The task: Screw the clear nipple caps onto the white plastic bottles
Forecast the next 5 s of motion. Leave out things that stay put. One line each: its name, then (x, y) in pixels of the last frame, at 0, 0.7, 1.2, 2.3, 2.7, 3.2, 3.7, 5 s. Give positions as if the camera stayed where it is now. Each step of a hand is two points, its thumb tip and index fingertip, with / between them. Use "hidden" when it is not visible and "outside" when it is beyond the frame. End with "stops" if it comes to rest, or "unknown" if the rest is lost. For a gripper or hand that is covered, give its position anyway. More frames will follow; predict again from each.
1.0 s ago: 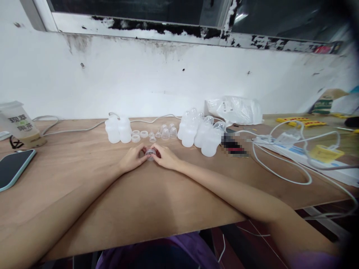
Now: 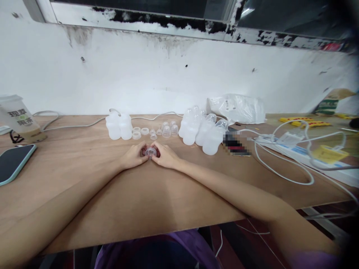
clear nipple cap with screw collar: (151, 152) (150, 150) (151, 149) (151, 149) (150, 148) (150, 149) (151, 151) (160, 143)
white plastic bottle: (126, 129) (126, 129) (126, 129) (126, 129) (126, 129) (126, 129) (126, 129) (142, 142)
left hand: (149, 156)/(149, 152) (151, 154)/(147, 151) (150, 152)/(147, 150) (150, 152)/(148, 150) (149, 150)/(148, 148) (150, 149)/(148, 148) (150, 148)/(148, 147) (150, 149)/(145, 136)
right hand: (153, 156)/(151, 150) (154, 153)/(150, 148) (154, 151)/(152, 147) (155, 151)/(147, 144) (154, 148)/(148, 144) (154, 148)/(149, 145) (154, 149)/(147, 146) (162, 137)/(160, 135)

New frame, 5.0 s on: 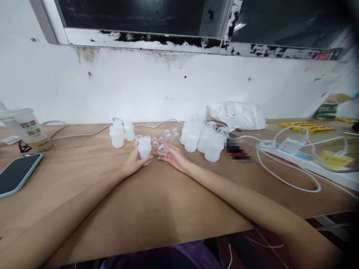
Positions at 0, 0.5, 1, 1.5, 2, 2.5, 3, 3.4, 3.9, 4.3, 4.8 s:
clear nipple cap with screw collar: (163, 151) (165, 148) (162, 152) (162, 158) (159, 159) (160, 160) (161, 158) (162, 156) (159, 151) (155, 146) (154, 146)
white plastic bottle: (145, 150) (148, 152) (149, 156) (150, 160) (148, 160) (149, 161) (150, 159) (150, 158) (148, 156) (145, 152) (145, 152)
clear dome cover: (176, 137) (176, 137) (176, 137) (176, 137) (176, 137) (176, 137) (176, 137) (176, 137) (175, 138) (173, 149) (165, 148)
left hand: (153, 156)/(148, 144) (152, 159)/(149, 145) (153, 163)/(152, 150) (151, 166)/(152, 150) (147, 166)/(151, 151) (149, 167)/(151, 153) (149, 164)/(151, 151) (149, 163)/(151, 150) (149, 161)/(147, 147) (147, 158)/(143, 145) (147, 158)/(142, 145)
right hand: (165, 145)/(162, 143) (166, 143)/(166, 144) (160, 160)/(159, 146) (160, 154)/(160, 159) (158, 156)/(159, 163) (157, 168)/(156, 159) (155, 154)/(163, 164) (165, 144)/(162, 156) (171, 142)/(174, 132) (171, 152)/(173, 144) (169, 145)/(169, 145)

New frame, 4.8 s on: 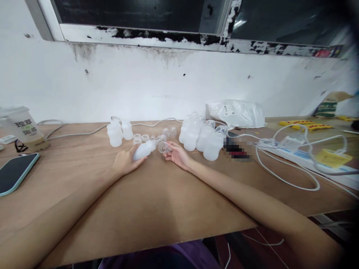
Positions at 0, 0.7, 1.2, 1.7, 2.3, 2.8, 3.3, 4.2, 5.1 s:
clear nipple cap with screw collar: (153, 145) (154, 146) (157, 150) (157, 154) (179, 145) (202, 138) stops
white plastic bottle: (143, 151) (143, 151) (146, 154) (146, 157) (171, 159) (199, 151) stops
clear dome cover: (163, 147) (162, 146) (164, 149) (163, 152) (184, 141) hidden hidden (205, 132) (205, 132)
translucent screw collar ring: (137, 140) (137, 140) (137, 140) (137, 140) (137, 140) (137, 140) (137, 140) (137, 140) (145, 155)
clear silicone nipple: (153, 142) (153, 142) (153, 142) (153, 142) (153, 142) (153, 142) (153, 142) (153, 142) (154, 155)
left hand: (145, 157)/(140, 144) (145, 158)/(140, 145) (147, 161)/(143, 147) (146, 163)/(145, 150) (156, 169)/(154, 150) (155, 169)/(157, 159) (154, 168)/(155, 156) (150, 170)/(153, 157) (146, 157)/(145, 157)
right hand: (168, 144)/(167, 144) (166, 148)/(167, 143) (162, 154)/(159, 144) (160, 158)/(157, 147) (178, 147)/(174, 141) (201, 135)/(205, 134) (177, 142)/(174, 130) (155, 172)/(150, 162) (154, 153)/(152, 154)

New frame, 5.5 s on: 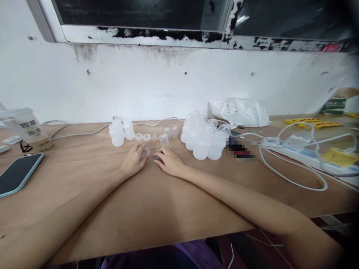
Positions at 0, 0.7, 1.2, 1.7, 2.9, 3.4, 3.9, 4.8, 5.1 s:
translucent screw collar ring: (145, 152) (146, 151) (149, 152) (151, 153) (153, 159) stops
clear silicone nipple: (156, 156) (161, 149) (157, 151) (152, 153) (154, 158) stops
left hand: (147, 155)/(147, 145) (147, 155)/(145, 144) (150, 157)/(150, 147) (152, 159)/(152, 148) (152, 158)/(152, 156) (152, 158)/(151, 158) (151, 158)/(152, 158) (153, 162)/(153, 158) (153, 162)/(152, 158)
right hand: (155, 161)/(153, 157) (159, 151)/(161, 144) (159, 154)/(155, 148) (155, 158)/(150, 146) (155, 158)/(155, 159) (154, 159)/(158, 160) (156, 158)/(152, 157) (156, 163)/(152, 156) (156, 162)/(151, 156)

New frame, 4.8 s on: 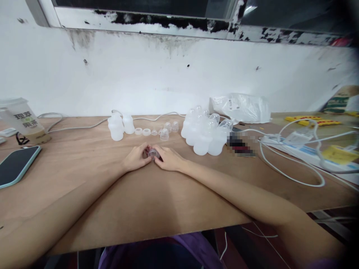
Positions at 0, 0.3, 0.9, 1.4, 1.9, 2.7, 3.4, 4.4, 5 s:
left hand: (152, 156)/(152, 152) (153, 156)/(152, 153) (153, 155)/(151, 152) (151, 154)/(151, 151) (151, 150)/(151, 147) (152, 149)/(151, 148) (153, 149)/(151, 149) (153, 149)/(151, 149) (151, 153)/(151, 151)
right hand: (155, 157)/(152, 151) (155, 157)/(151, 150) (156, 155)/(150, 150) (156, 154)/(149, 148) (156, 148)/(151, 146) (155, 147)/(153, 149) (155, 148)/(154, 150) (155, 149)/(154, 150) (156, 152)/(155, 149)

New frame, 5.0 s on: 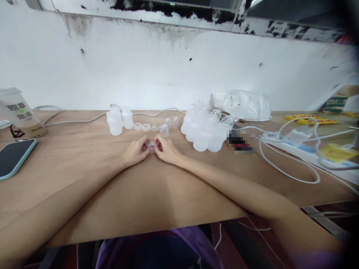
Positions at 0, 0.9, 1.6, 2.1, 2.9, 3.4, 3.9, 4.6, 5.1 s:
translucent screw collar ring: (152, 147) (158, 138) (161, 134) (160, 142) (159, 144) (159, 146) (157, 143) (154, 134) (152, 131)
clear silicone nipple: (152, 146) (159, 138) (164, 132) (164, 141) (162, 144) (163, 146) (161, 140) (158, 131) (156, 129)
white plastic bottle: (116, 125) (115, 124) (149, 139) (146, 144) (147, 145) (148, 146) (147, 144) (143, 138) (143, 136)
clear dome cover: (164, 131) (164, 131) (164, 131) (164, 131) (164, 131) (164, 131) (164, 131) (164, 130) (160, 141)
left hand: (150, 148)/(150, 146) (120, 122)/(111, 118) (153, 146)/(152, 135) (148, 151)/(148, 137) (147, 152)/(149, 138) (148, 152)/(151, 139) (143, 147)/(146, 137) (146, 143)/(142, 132) (145, 141)/(140, 132)
right hand: (156, 147)/(154, 145) (157, 139)/(154, 132) (163, 134)/(163, 131) (160, 148)/(157, 139) (159, 144)/(158, 147) (159, 141)/(164, 152) (154, 138)/(156, 148) (164, 133)/(160, 128) (161, 134)/(159, 135)

